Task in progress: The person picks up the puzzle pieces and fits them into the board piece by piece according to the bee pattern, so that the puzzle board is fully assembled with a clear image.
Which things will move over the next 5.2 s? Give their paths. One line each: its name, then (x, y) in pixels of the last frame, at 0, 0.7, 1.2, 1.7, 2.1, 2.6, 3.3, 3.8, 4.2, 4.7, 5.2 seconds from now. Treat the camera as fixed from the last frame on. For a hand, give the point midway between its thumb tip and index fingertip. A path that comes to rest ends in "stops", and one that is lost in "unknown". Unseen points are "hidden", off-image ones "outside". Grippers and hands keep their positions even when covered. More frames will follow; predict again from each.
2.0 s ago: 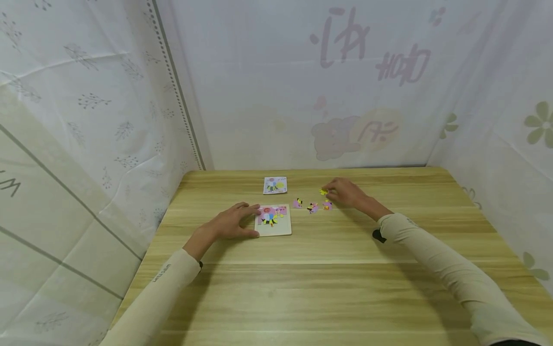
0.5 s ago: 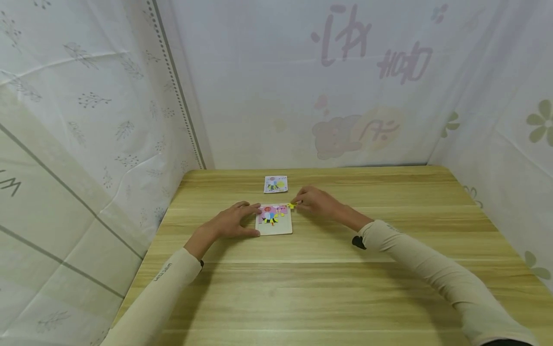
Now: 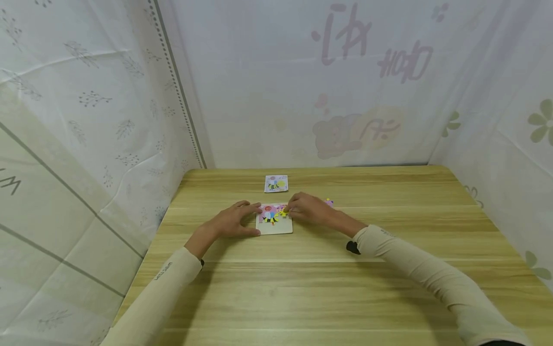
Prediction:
pink puzzle piece with bee tail: hidden hidden hidden (299, 201) (298, 202) (298, 203) (287, 206) (277, 212) (266, 221) stops
right hand: (282, 215) (278, 221) (278, 221) (289, 206) (293, 204) (292, 205) (282, 208) (271, 217) (260, 225) (257, 229) (257, 230)

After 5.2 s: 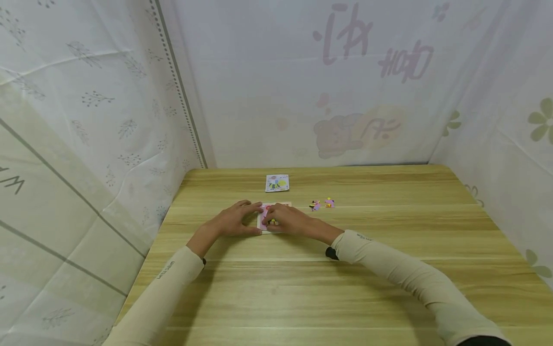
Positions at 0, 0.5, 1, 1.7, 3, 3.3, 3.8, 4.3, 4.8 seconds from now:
pink puzzle piece with black stripes: (314, 206) (314, 206) (314, 206) (312, 204) (313, 209) (311, 209) (305, 210) (301, 211) (291, 215)
right hand: (259, 229) (259, 230) (273, 218) (300, 207) (307, 210) (305, 211) (302, 213) (295, 213) (285, 217)

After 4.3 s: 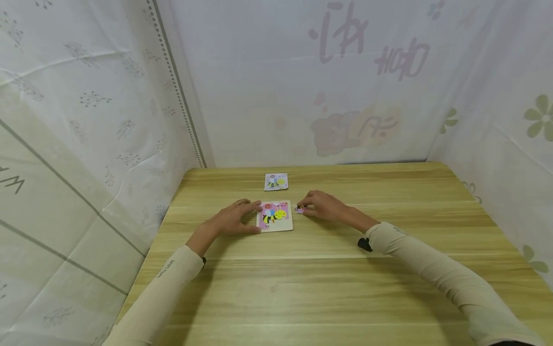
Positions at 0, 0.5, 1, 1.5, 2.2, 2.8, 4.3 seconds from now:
pink puzzle piece with black stripes: (300, 210) (290, 213) (278, 220) (273, 223) stops
right hand: (294, 211) (284, 216) (272, 223) (267, 226) (267, 227) (268, 226) (322, 201)

